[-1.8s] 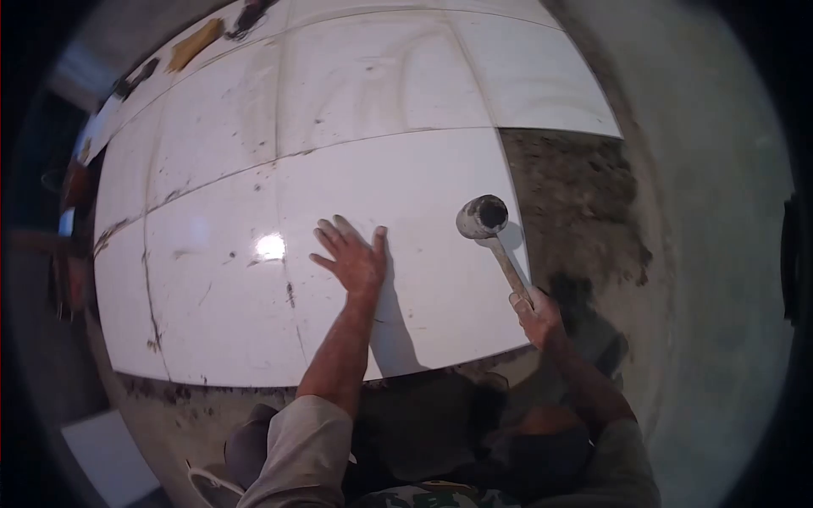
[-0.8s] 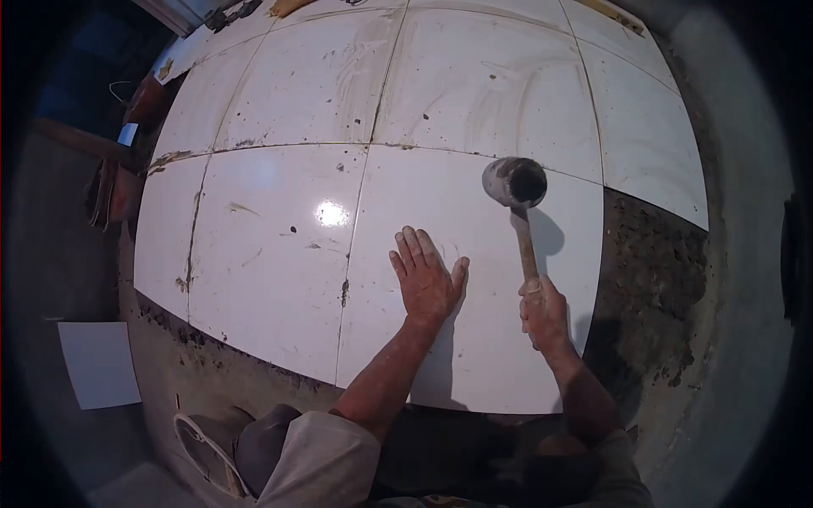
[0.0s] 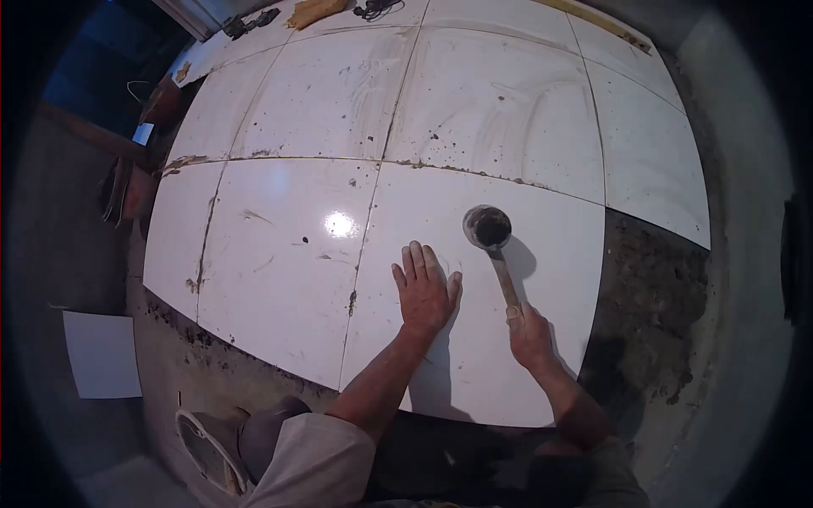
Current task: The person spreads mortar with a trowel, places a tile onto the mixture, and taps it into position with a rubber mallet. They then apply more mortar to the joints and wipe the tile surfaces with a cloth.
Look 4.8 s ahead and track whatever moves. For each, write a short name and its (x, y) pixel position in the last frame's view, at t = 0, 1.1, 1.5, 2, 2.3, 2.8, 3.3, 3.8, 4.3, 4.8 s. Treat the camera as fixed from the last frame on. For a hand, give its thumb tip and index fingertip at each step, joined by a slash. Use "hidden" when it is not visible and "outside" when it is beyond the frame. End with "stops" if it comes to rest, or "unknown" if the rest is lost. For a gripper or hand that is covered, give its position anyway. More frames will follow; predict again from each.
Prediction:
rubber mallet with wooden handle: (494, 250) (524, 298) (497, 285) (458, 267) (482, 268) (460, 239) (452, 245) (468, 277) (478, 310) (477, 366)
left hand: (455, 278)/(424, 250) (458, 281)/(425, 250) (442, 277)/(426, 249) (428, 270)/(402, 250) (427, 273)/(404, 253) (427, 271)/(401, 252) (428, 271)/(401, 253) (428, 274)/(403, 252) (422, 272)/(403, 250) (393, 300)/(402, 279)
right hand: (509, 312)/(518, 318) (539, 349)/(548, 351) (523, 342)/(537, 344) (493, 319)/(506, 317) (488, 317)/(500, 316) (481, 293)/(494, 293) (483, 300)/(497, 301) (497, 330)/(509, 331) (513, 365)/(524, 361) (502, 408)/(511, 406)

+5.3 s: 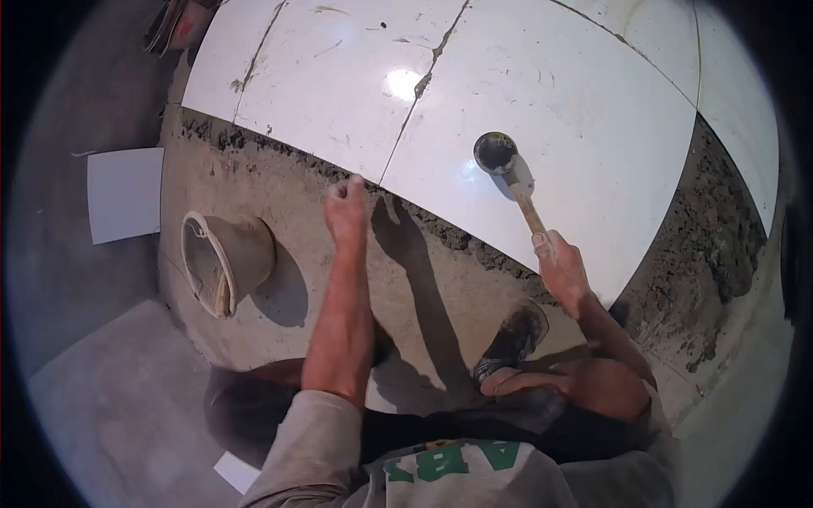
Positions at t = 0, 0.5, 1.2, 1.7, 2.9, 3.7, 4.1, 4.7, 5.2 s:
rubber mallet with wooden handle: (508, 175) (496, 180) (469, 166) (513, 136) (504, 173) (499, 148) (488, 167) (476, 305) (483, 302)
left hand: (361, 175)/(353, 182) (394, 189)/(396, 194) (385, 181)/(389, 188) (386, 180)/(390, 184) (354, 198)/(361, 205) (386, 179)/(389, 190) (385, 180)/(390, 190) (393, 184)/(397, 192) (388, 188)/(390, 197)
right hand: (537, 238)/(545, 248) (520, 242)/(532, 252) (501, 238)/(516, 240) (534, 218)/(544, 225) (527, 243)/(537, 255) (514, 241)/(521, 250) (519, 253)/(535, 255) (505, 346)/(514, 341) (603, 334)/(613, 329)

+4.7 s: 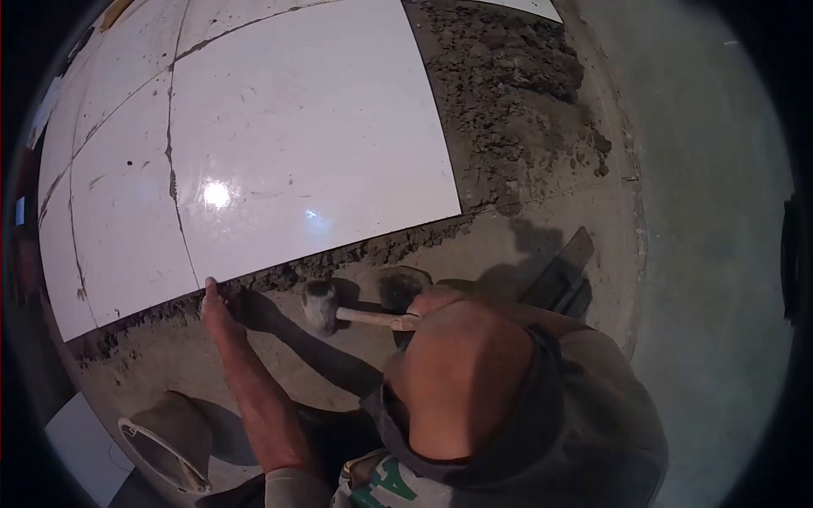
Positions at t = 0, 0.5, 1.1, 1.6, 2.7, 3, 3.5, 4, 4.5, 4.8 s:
rubber mallet with wooden handle: (343, 312) (346, 305) (346, 305) (340, 305) (341, 305) (341, 305) (340, 309) (332, 277) (279, 144) (312, 141)
left hand: (207, 279)/(217, 283) (205, 285)/(214, 291) (194, 293)/(208, 292) (196, 286)/(210, 289) (196, 294)/(210, 297) (200, 283)/(211, 289) (196, 218)/(177, 217) (212, 221)/(183, 224) (222, 184)/(191, 177) (211, 119)/(185, 111)
right hand: (407, 321)/(413, 310) (476, 227)/(479, 214) (451, 236)/(456, 223) (359, 322)/(365, 297) (355, 319)/(361, 301) (352, 319)/(361, 302) (354, 316)/(366, 301) (351, 293)/(364, 273) (302, 199)/(313, 185) (325, 183)/(339, 171)

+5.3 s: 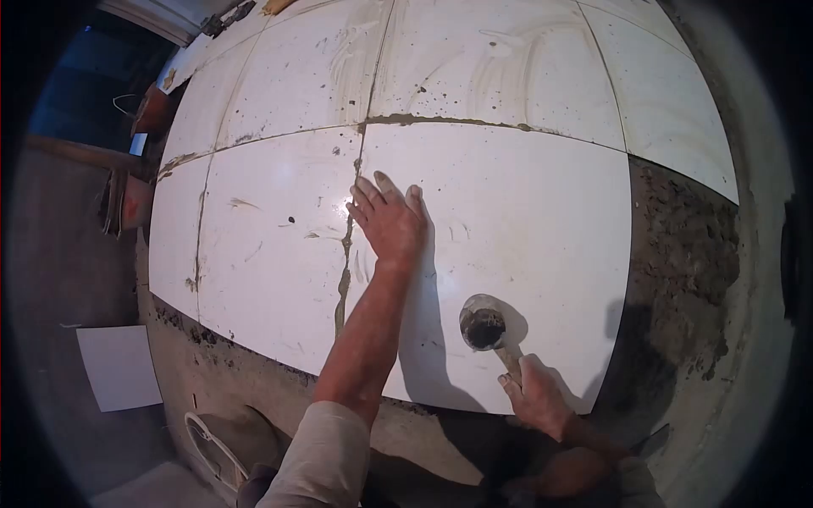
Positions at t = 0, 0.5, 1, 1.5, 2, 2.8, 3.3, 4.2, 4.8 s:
rubber mallet with wooden handle: (497, 343) (500, 344) (495, 155) (449, 164) (479, 200) (429, 185) (435, 184) (469, 232) (530, 310)
left hand: (415, 193)/(376, 177) (440, 222)/(391, 203) (430, 224)/(384, 207) (430, 223)/(384, 206) (429, 224)/(387, 207) (423, 221)/(386, 207) (420, 223)/(383, 207) (421, 224)/(384, 207) (423, 221)/(391, 205)
right hand: (503, 380)/(520, 374) (506, 377)/(522, 371) (503, 218)/(505, 237) (456, 211)/(471, 221) (484, 234)/(494, 238) (454, 230)/(475, 229) (460, 237)/(479, 239) (497, 273)/(516, 270) (533, 361)/(540, 374)

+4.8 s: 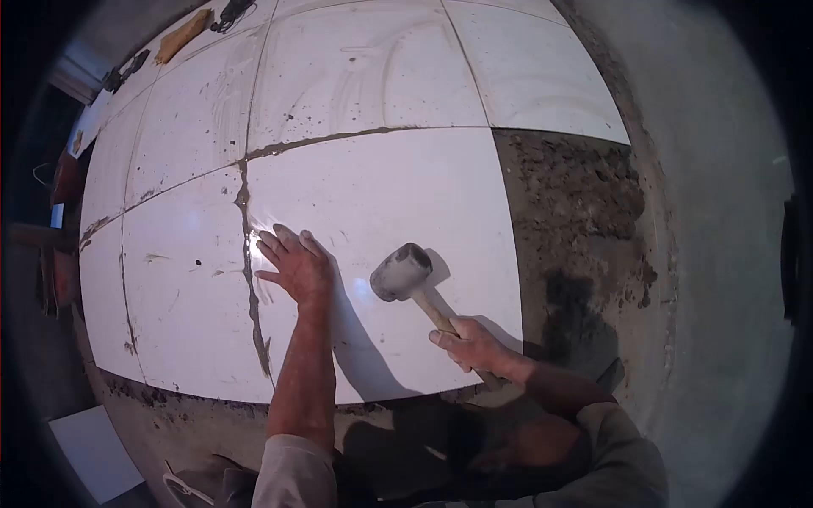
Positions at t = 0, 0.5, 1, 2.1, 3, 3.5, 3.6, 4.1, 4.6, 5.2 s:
rubber mallet with wooden handle: (417, 290) (376, 274) (328, 239) (307, 201) (476, 376) (463, 348) (466, 322) (479, 271) (460, 286) (386, 280)
left hand: (306, 236)/(276, 228) (329, 292)/(273, 288) unknown
right hand: (432, 334)/(447, 345) (418, 322)/(432, 315) (372, 294)/(390, 291) (351, 282)/(368, 280) (491, 420)/(505, 409) (485, 398)/(495, 395) (488, 379)/(493, 383) (487, 323)/(478, 340) (474, 333)/(469, 350) (420, 331)/(429, 334)

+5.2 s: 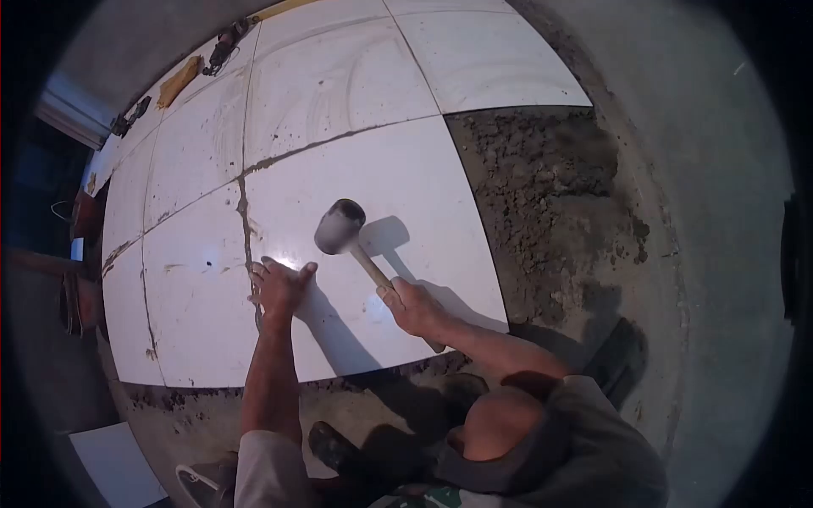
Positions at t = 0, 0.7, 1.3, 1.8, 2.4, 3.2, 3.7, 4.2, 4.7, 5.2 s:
rubber mallet with wooden handle: (353, 246) (529, 204) (503, 210) (515, 205) (322, 227) (263, 223) (397, 285) (422, 296) (434, 340) (432, 335)
right hand: (387, 288)/(401, 295) (533, 242)/(517, 264) (528, 240)/(516, 262) (520, 247)/(508, 268) (355, 268)/(371, 260) (307, 261)/(328, 259) (431, 335)/(443, 333) (450, 346)/(460, 345) (464, 375)/(476, 368) (458, 371)/(469, 367)

